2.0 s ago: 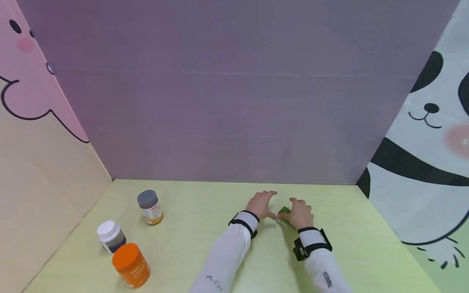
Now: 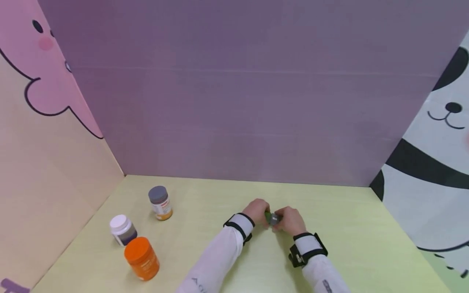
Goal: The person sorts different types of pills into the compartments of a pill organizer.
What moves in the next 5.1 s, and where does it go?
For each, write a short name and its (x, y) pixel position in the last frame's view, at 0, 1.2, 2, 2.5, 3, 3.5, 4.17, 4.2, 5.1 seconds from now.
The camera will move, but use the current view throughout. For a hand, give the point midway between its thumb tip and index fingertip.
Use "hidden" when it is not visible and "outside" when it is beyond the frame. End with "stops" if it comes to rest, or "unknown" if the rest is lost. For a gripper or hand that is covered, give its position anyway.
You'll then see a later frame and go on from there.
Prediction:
green and gray pill organizer: (273, 219) (255, 233) (252, 237) stops
left hand: (269, 222) (251, 237) stops
right hand: (275, 223) (256, 236) (254, 240) (262, 241) (262, 237) (262, 239) (261, 226) (261, 226) (262, 220)

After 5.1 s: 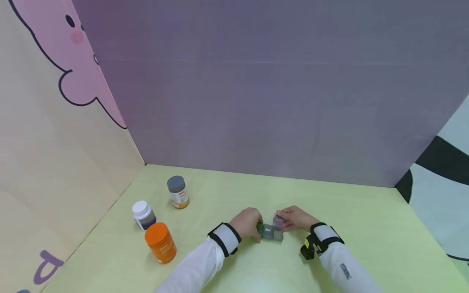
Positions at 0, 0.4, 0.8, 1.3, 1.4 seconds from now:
left hand: (262, 233) (262, 235) (261, 235) (257, 222) (252, 216)

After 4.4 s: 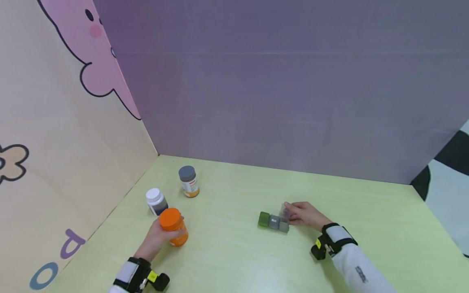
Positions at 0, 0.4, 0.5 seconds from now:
orange pill bottle: (175, 230) (182, 221) (186, 218)
orange bottle cap: (171, 218) (177, 210) (181, 207)
left hand: (184, 222) (192, 214) (196, 211)

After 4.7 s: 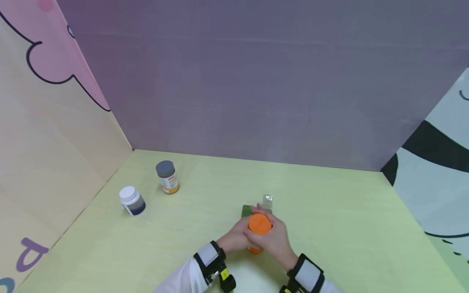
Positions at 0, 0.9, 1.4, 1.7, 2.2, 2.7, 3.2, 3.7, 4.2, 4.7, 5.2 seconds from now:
orange bottle cap: (260, 224) (259, 226) (259, 227) (259, 226) (259, 226) (259, 226) (260, 227) (259, 225) (259, 226) (260, 226) (271, 208)
right hand: (248, 220) (262, 224) (253, 226) (246, 223) (256, 222) (263, 225) (250, 224) (249, 225) (252, 229) (253, 230) (266, 210)

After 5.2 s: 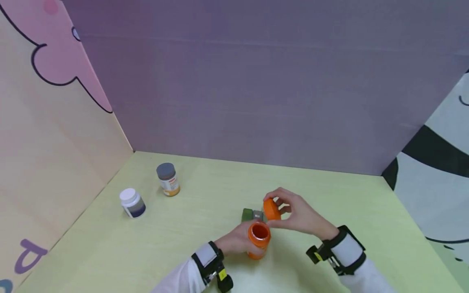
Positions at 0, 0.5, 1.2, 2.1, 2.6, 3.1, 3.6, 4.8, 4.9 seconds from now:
green and gray pill organizer: (256, 216) (256, 216) (256, 216) (256, 216) (256, 216) (256, 216) (269, 218) stops
orange pill bottle: (258, 242) (259, 241) (258, 241) (259, 241) (258, 241) (260, 241) (253, 219) (254, 210) (255, 210)
orange bottle cap: (272, 211) (298, 201) (321, 210) (325, 231) (325, 233) (328, 231) stops
left hand: (268, 240) (268, 242) (268, 241) (268, 242) (269, 243) (269, 244) (257, 222) (252, 206) (254, 206)
right hand: (266, 213) (294, 202) (316, 207) (319, 232) (319, 233) (279, 217) (269, 222) stops

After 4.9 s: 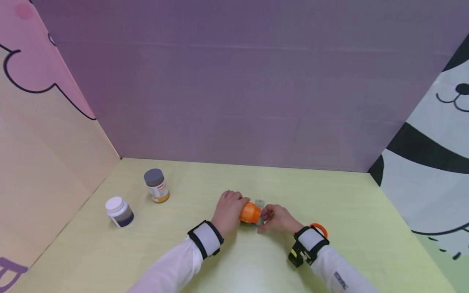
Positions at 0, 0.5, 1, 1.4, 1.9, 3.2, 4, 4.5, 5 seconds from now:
orange pill bottle: (246, 212) (249, 212) (250, 211) (250, 210) (249, 206) (245, 208) (245, 203) (244, 212) (249, 225)
left hand: (244, 208) (247, 206) (250, 205) (251, 204) (254, 205) (242, 205) (248, 204) (250, 211) (256, 224)
right hand: (261, 223) (261, 224) (261, 223) (261, 224) (261, 224) (261, 224) (261, 224) (261, 223) (269, 212)

